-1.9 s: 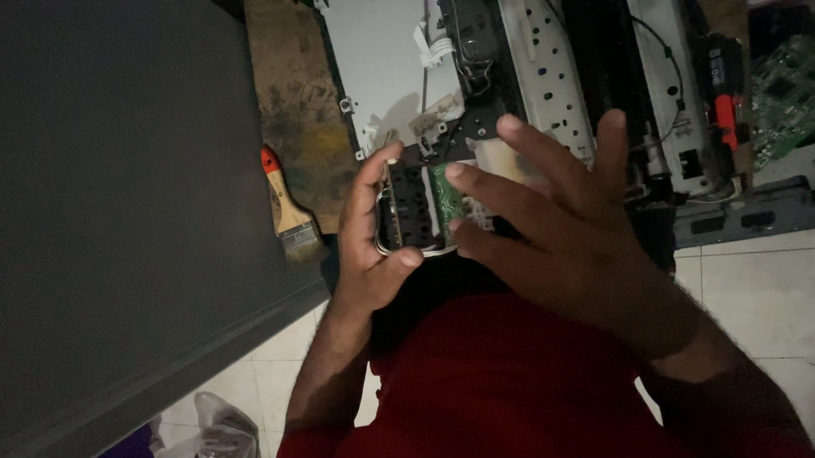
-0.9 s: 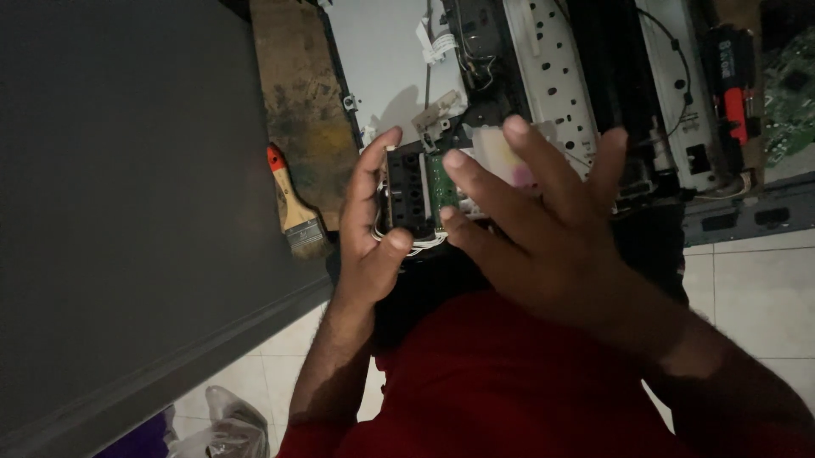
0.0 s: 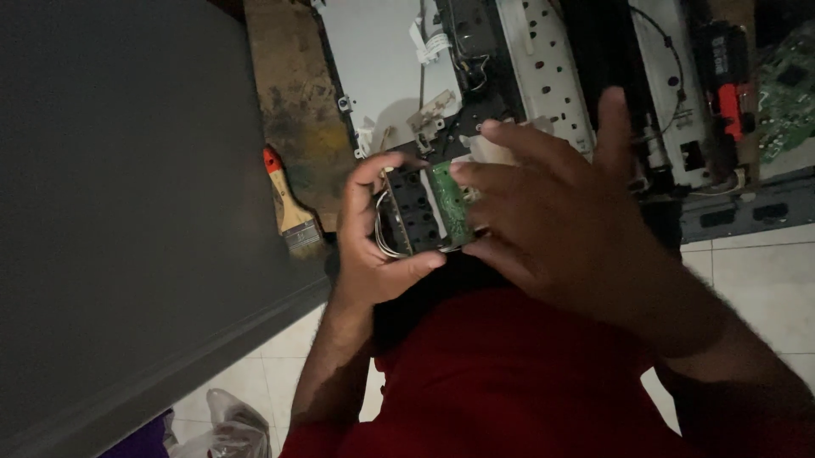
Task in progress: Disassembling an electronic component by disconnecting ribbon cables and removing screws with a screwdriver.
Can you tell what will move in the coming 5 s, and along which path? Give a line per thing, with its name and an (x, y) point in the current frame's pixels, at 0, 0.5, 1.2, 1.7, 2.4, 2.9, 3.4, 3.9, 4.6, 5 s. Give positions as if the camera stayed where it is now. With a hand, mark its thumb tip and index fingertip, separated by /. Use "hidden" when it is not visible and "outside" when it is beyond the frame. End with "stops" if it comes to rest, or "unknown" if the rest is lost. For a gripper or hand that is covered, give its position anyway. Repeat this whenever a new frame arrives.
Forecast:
print head assembly with green circuit boards and ink dampers: (441, 205) (450, 214) (446, 220) (451, 226) (456, 225) (453, 216) (447, 207) (449, 202) (453, 218) (454, 222)
left hand: (438, 255)/(399, 160) (442, 259)/(406, 164) (447, 266)/(402, 166) (454, 271)/(409, 175) (460, 277)/(415, 171) (454, 269)/(408, 155) (433, 257)/(402, 145) (430, 251)/(405, 143) (463, 266)/(416, 164) (464, 268)/(417, 169)
right hand: (470, 242)/(478, 221) (480, 264)/(409, 168) (458, 281)/(401, 156) (473, 279)/(424, 169) (471, 275)/(444, 177) (465, 269)/(448, 175) (457, 269)/(438, 171) (463, 264)/(420, 131) (471, 271)/(422, 152) (475, 275)/(456, 181)

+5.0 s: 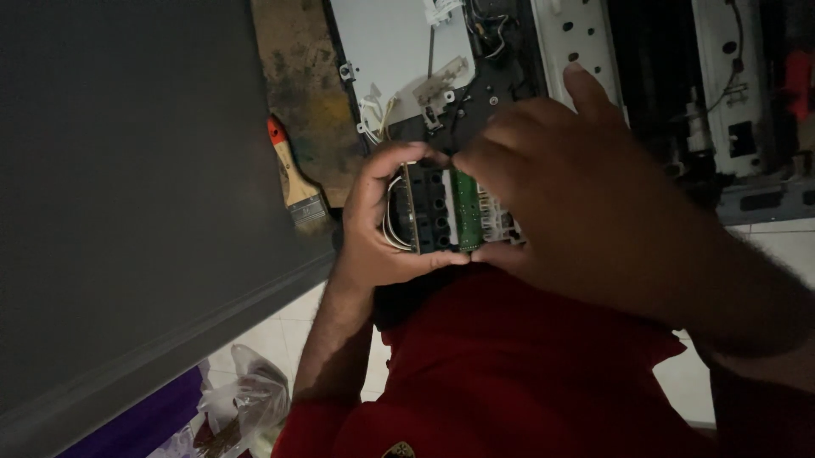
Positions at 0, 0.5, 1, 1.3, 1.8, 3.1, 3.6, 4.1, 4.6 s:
print head assembly with green circuit boards and ink dampers: (456, 209) (460, 209) (454, 201) (460, 204) (461, 207) (440, 205) (442, 208) (466, 219) (470, 221)
left hand: (464, 259)/(416, 150) (468, 258)/(425, 154) (462, 246)/(433, 148) (457, 247)/(443, 159) (441, 251)/(451, 181) (431, 218)/(428, 191) (430, 224)/(433, 197) (447, 252)/(455, 202) (448, 256)/(459, 199)
right hand: (477, 265)/(460, 163) (479, 264)/(470, 166) (496, 284)/(467, 167) (506, 264)/(457, 163) (444, 101)/(424, 82) (448, 128)/(435, 121) (447, 140)/(435, 127) (444, 146)/(434, 130) (475, 101)/(475, 94)

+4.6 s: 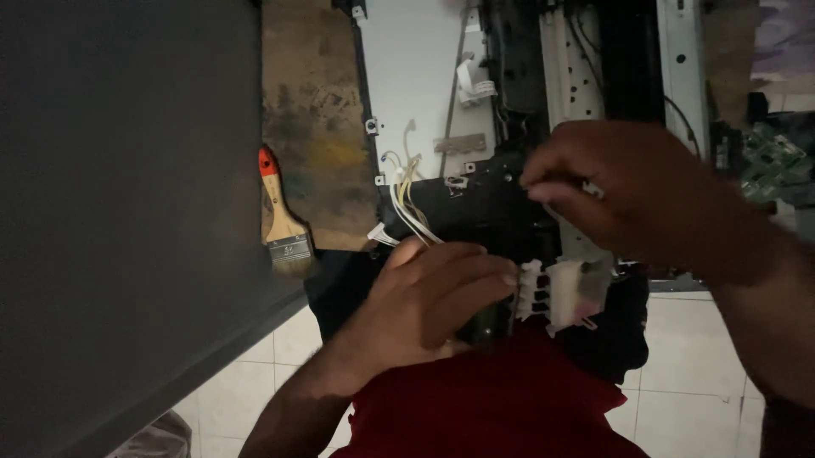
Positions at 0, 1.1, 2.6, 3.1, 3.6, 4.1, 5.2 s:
print head assembly with green circuit boards and ink dampers: (520, 300) (512, 297) (520, 285) (515, 281) (515, 286) (513, 285) (499, 283)
left hand: (493, 331)/(510, 278) (481, 307)/(505, 278) (527, 326)/(494, 229) (525, 324)/(489, 227) (527, 328)/(490, 226) (522, 328)/(490, 228) (514, 330)/(480, 227)
right hand: (532, 192)/(523, 183) (482, 181)/(463, 165) (537, 283)/(524, 286) (532, 281)/(519, 279) (539, 280)/(527, 284) (540, 300)/(528, 283) (533, 290)/(523, 280)

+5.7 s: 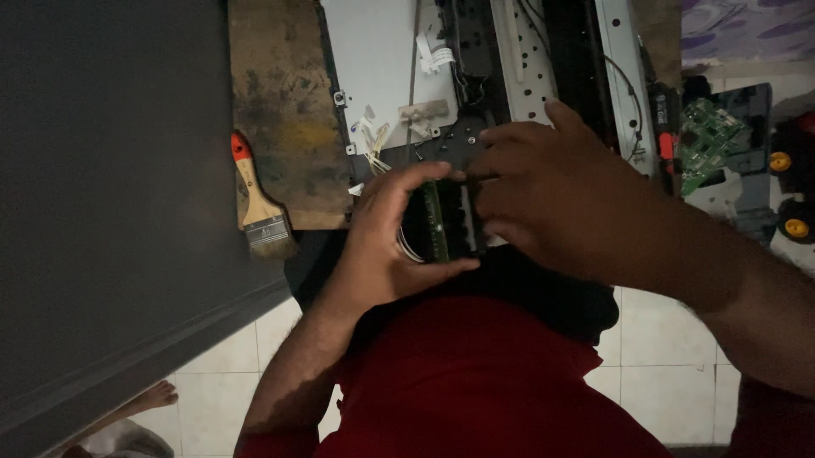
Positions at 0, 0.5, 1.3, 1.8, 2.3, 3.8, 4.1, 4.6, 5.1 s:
print head assembly with green circuit boards and ink dampers: (462, 219) (464, 222) (460, 222) (484, 218) (486, 220) (478, 220) stops
right hand: (496, 230)/(481, 224) (489, 230)/(480, 219) (490, 229)/(482, 209) (565, 177)/(576, 165) (538, 199)/(534, 184) (518, 208)/(505, 199) (496, 217)/(492, 222) (492, 231)/(489, 234) (492, 230)/(487, 224)

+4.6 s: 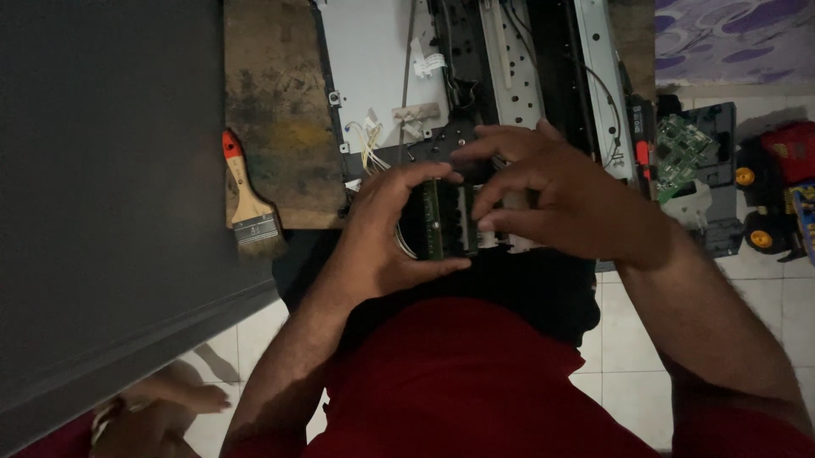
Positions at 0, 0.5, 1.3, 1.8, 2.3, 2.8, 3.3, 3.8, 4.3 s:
right hand: (482, 225)/(478, 229) (481, 225)/(477, 219) (493, 225)/(484, 221) (489, 222)/(478, 222) (480, 226)/(474, 220) stops

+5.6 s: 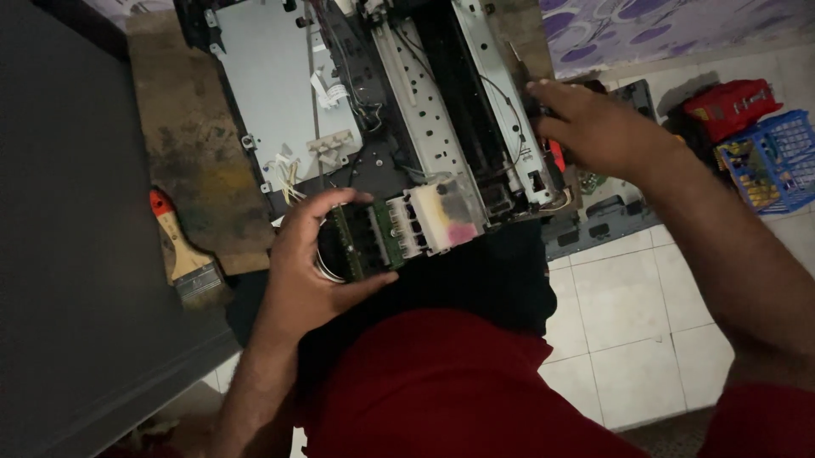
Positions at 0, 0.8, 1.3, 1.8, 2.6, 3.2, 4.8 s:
black and red multi-bit screwdriver: (550, 137) (730, 131) (613, 218) (556, 201) (543, 202) (539, 214) (541, 255)
left hand: (392, 275)/(350, 192) (391, 277)/(348, 193) (390, 279)/(348, 197) (392, 279)/(348, 201) (393, 281)/(353, 204) (395, 281)/(359, 203) (392, 284)/(361, 207)
right hand: (539, 123)/(529, 86) (744, 158)/(742, 108) (590, 241)/(588, 185) (527, 221)/(532, 174) (508, 230)/(512, 179) (516, 249)/(623, 135) (545, 259)/(598, 103)

